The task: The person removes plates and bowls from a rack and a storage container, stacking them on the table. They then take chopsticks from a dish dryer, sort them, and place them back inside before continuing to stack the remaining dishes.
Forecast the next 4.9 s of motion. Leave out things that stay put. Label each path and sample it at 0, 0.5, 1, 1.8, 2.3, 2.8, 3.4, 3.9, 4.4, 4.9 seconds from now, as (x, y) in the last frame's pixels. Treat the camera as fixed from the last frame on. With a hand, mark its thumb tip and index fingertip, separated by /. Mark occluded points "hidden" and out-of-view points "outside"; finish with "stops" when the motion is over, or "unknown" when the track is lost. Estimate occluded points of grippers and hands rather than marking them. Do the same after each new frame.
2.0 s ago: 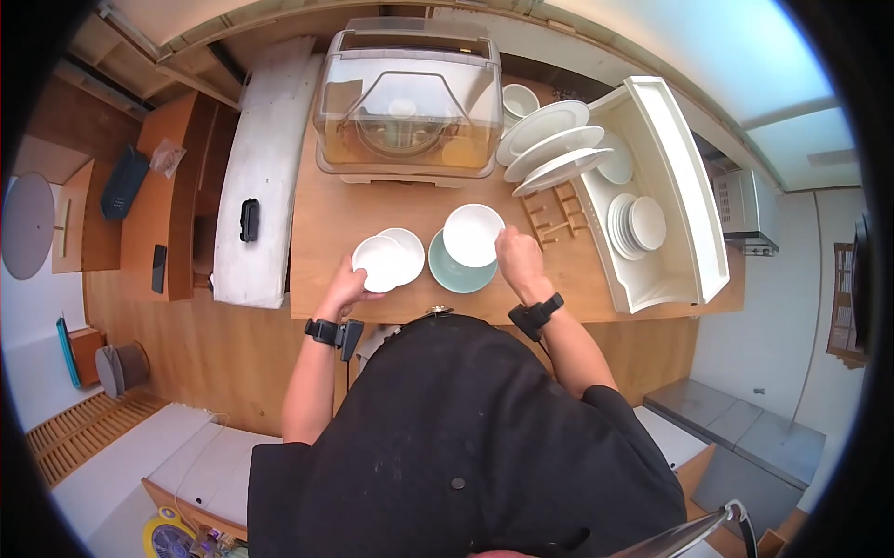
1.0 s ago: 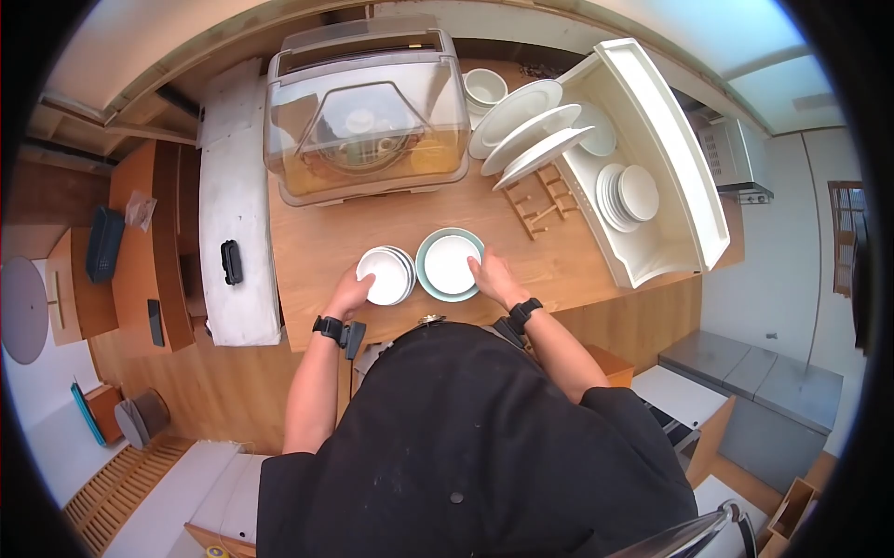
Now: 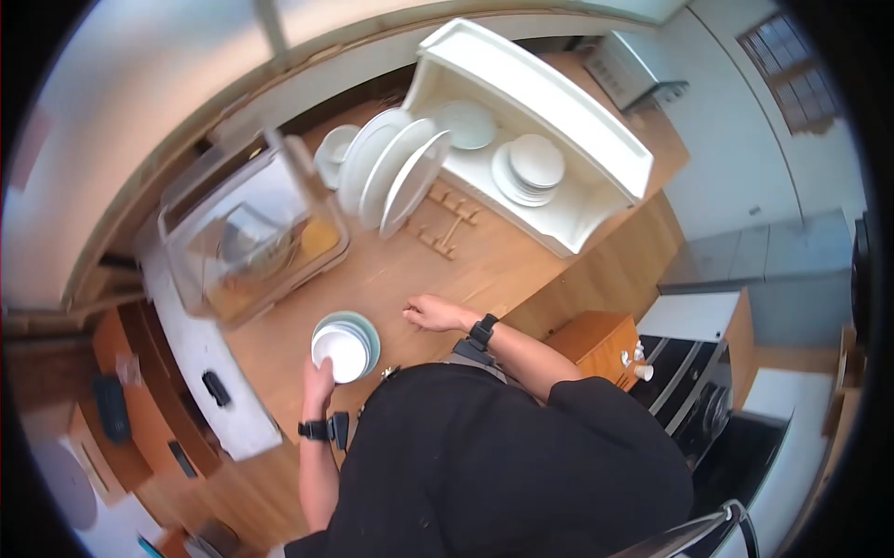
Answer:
stack of small white bowls with blue pattern: (339, 352) (344, 346) (340, 352) (340, 349) (340, 351) (341, 352) (409, 293) (409, 291) (395, 297) (303, 361)
teal bowl: (351, 342) (351, 342) (351, 342) (351, 342) (337, 356) (342, 361) (410, 292) (410, 290) (398, 299) (311, 357)
wide pale blue bowl: (465, 126) (465, 126) (463, 123) (440, 302) (404, 293) (401, 301) (409, 294) (410, 293) (399, 303) (316, 360)
left hand: (328, 361)/(328, 348) (332, 355)/(324, 344) (329, 365)/(327, 363) (333, 351)/(329, 343) (326, 353)/(318, 341) (338, 363)/(328, 341) (397, 308)/(383, 285) (396, 302)/(389, 284) (383, 312)/(381, 292) (295, 373)/(295, 357)
right hand: (405, 309)/(409, 314) (491, 153)/(485, 162) (469, 141)/(463, 135) (469, 291)/(470, 299) (420, 314)/(418, 331) (355, 358)/(351, 343) (426, 299)/(429, 285) (428, 299)/(437, 299) (410, 304)/(425, 282) (315, 372)/(335, 332)

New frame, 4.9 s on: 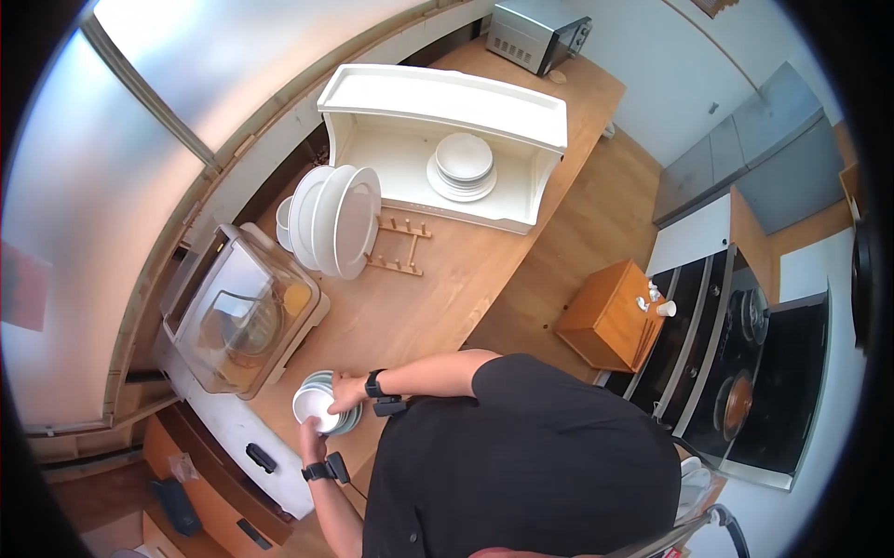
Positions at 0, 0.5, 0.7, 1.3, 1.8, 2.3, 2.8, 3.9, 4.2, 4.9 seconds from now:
shallow white bowl: (464, 156) (464, 156) (464, 156) (464, 156) (464, 156) (465, 175) (473, 168) (383, 337) (386, 343) (394, 346)
stack of larger white plates: (460, 184) (460, 184) (460, 184) (460, 184) (460, 184) (462, 201) (467, 199) (390, 346) stops
left hand: (317, 420)/(315, 406) (311, 430)/(306, 419) (304, 429)/(300, 420) (321, 449)/(319, 453) (375, 290)/(371, 285) (455, 154)/(435, 160) (452, 162)/(429, 170) (373, 354)/(357, 359) (373, 360)/(359, 359) (363, 418)/(360, 407)
right hand: (330, 412)/(340, 373) (416, 250)/(411, 252) (496, 177)/(493, 182) (489, 175)/(485, 179) (492, 144)/(495, 154) (482, 163)/(485, 166) (486, 163)/(484, 163) (397, 331)/(391, 323) (397, 338)/(393, 329) (411, 335)/(420, 334)

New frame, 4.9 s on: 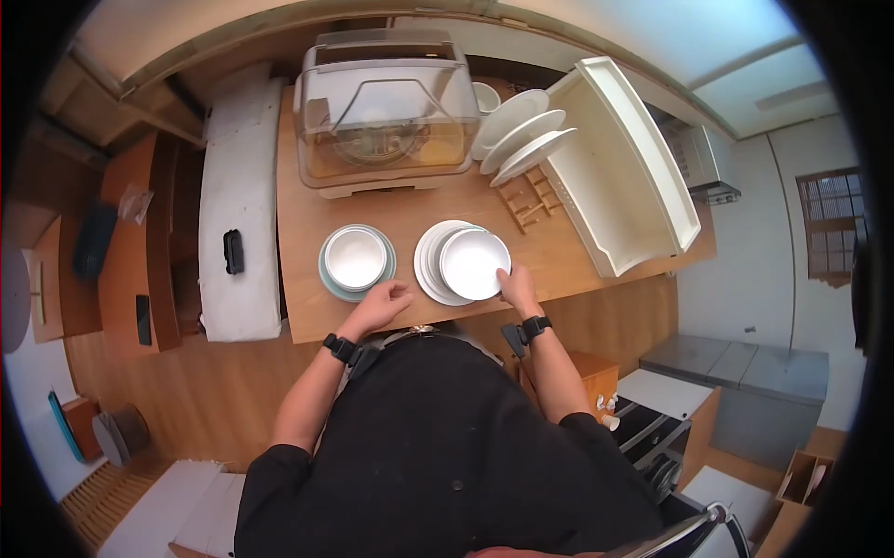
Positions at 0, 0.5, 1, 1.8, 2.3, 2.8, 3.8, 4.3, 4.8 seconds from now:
stack of small white bowls with blue pattern: (355, 258) (355, 258) (358, 256) (363, 267) (371, 265) (372, 258) (308, 270) (303, 279) (330, 267)
shallow white bowl: (475, 264) (475, 260) (452, 270) (446, 265) (443, 250) (437, 246) (422, 235) (365, 260) (362, 262)
left hand: (411, 297)/(406, 286) (340, 304)/(338, 297) (348, 257)/(337, 258) (352, 257)/(347, 250) (357, 263)/(357, 256) (355, 264)/(357, 247) (305, 278)/(305, 258) (300, 287)/(300, 269) (326, 275)/(325, 256)
right hand: (499, 268)/(501, 273) (504, 257)/(504, 265) (481, 264)/(485, 276) (472, 260)/(477, 269) (468, 245)/(468, 253) (463, 244)/(467, 254) (451, 235)/(450, 243) (390, 252)/(398, 253) (384, 255)/(393, 250)

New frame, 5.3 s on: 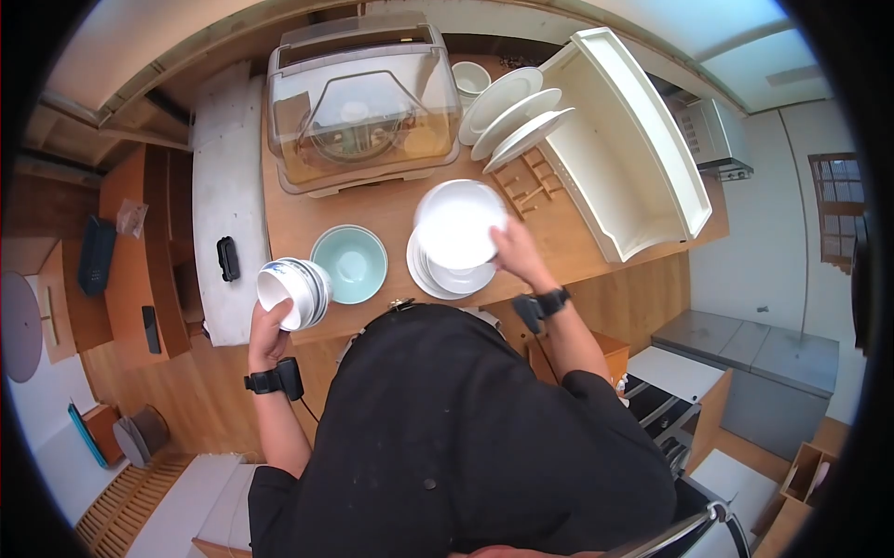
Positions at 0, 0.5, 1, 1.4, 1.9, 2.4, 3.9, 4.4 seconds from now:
stack of small white bowls with blue pattern: (292, 293) (288, 302) (291, 315) (281, 326) (272, 340) (281, 330) (317, 302) (318, 309)
shallow white bowl: (460, 223) (521, 245) (520, 248) (520, 248) (520, 248) (520, 248) hidden hidden
shallow white bowl: (460, 271) (460, 271) (460, 256) (441, 256) (351, 265) (339, 261) stops
white saucer with patterned rim: hidden hidden hidden hidden (458, 254) (458, 254) (531, 248) (522, 243)
left hand: (288, 302)/(287, 278) (289, 311)/(286, 289) (289, 327)/(286, 306) (278, 335)/(274, 312) (269, 348)/(266, 327) (278, 341)/(275, 319) (318, 313)/(311, 290) (319, 320)/(311, 297)
right hand: (492, 227)/(484, 224) (532, 260)/(523, 265) (482, 271)/(483, 286) (462, 272)/(463, 285) (373, 272)/(386, 293) (418, 263)/(434, 276) (541, 263)/(539, 274) (532, 253)/(527, 256)

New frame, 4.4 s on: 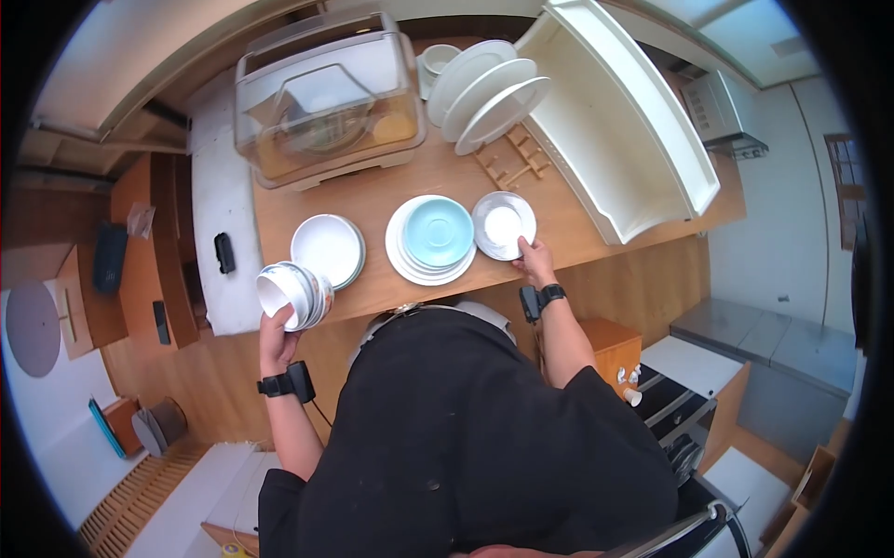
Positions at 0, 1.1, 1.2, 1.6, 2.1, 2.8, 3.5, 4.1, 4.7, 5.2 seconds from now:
stack of small white bowls with blue pattern: (292, 296) (264, 314) (260, 318) (253, 318) (260, 305) (273, 299) (265, 312) (266, 310) (263, 301) (261, 314)
white saucer with patterned rim: (503, 225) (312, 260) (306, 260) (296, 259) (293, 258) (293, 258) (293, 258) hidden hidden hidden
light blue saucer: (437, 232) (437, 232) (437, 232) (437, 232) (434, 233) (448, 245) (281, 266) (240, 276) stops
small white rimmed plate: hidden hidden hidden hidden hidden (406, 243) (406, 243) (406, 243) (456, 243) (335, 248)
left hand: (291, 306)/(288, 285) (260, 324)/(259, 305) (257, 328)/(256, 310) (250, 327)/(250, 310) (254, 314)/(256, 295) (267, 308)/(268, 289) (261, 321)/(261, 303) (261, 319)/(262, 300) (259, 311)/(261, 290) (258, 324)/(258, 304)
right hand: (520, 235)/(516, 239) (352, 245)/(363, 250) (347, 246)/(357, 250) (342, 245)/(358, 242) (455, 246)/(474, 249) (478, 246)/(478, 248) (344, 244)/(354, 242) (426, 228)/(446, 222) (478, 243)/(480, 246) (348, 245)/(355, 248)

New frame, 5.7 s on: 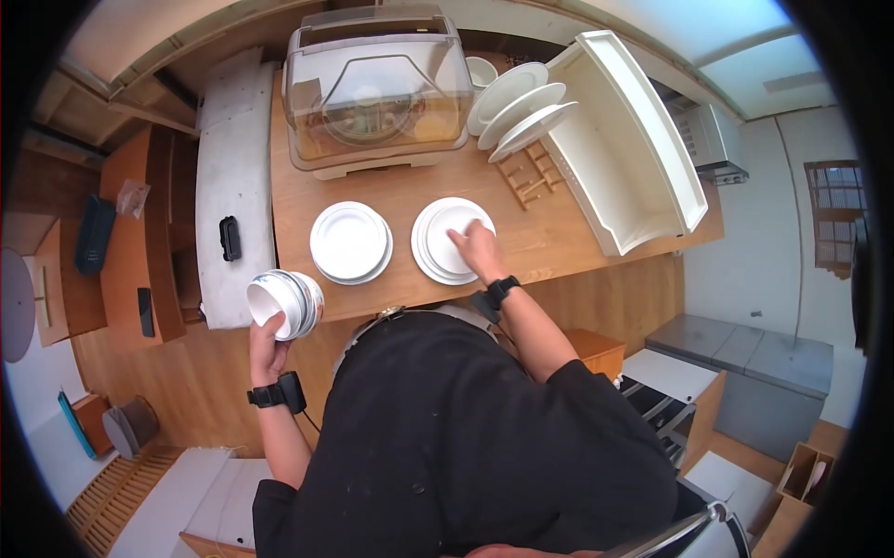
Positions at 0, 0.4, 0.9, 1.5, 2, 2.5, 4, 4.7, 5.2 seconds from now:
stack of small white bowls with blue pattern: (284, 304) (288, 293) (285, 295) (284, 300) (294, 274) (337, 238) (341, 247) (408, 253) (469, 243)
plain white plate: (457, 237) (467, 242) (435, 228) (347, 243) (425, 223) (468, 242) (462, 240) (462, 240) hidden
left hand: (280, 314)/(277, 294) (283, 303)/(281, 283) (282, 305)/(279, 285) (281, 309)/(278, 288) (291, 283)/(288, 261) (330, 246)/(330, 229) (311, 231)/(332, 229) (377, 208)/(405, 218) (445, 207)/(456, 215)
right hand: (449, 232)/(469, 237) (485, 250)/(488, 255) (464, 228)/(465, 230) (378, 236)/(390, 242) (458, 224)/(456, 227) (492, 249)/(493, 254) (375, 214)/(369, 210) (446, 221)/(437, 202) (507, 219)/(493, 207)

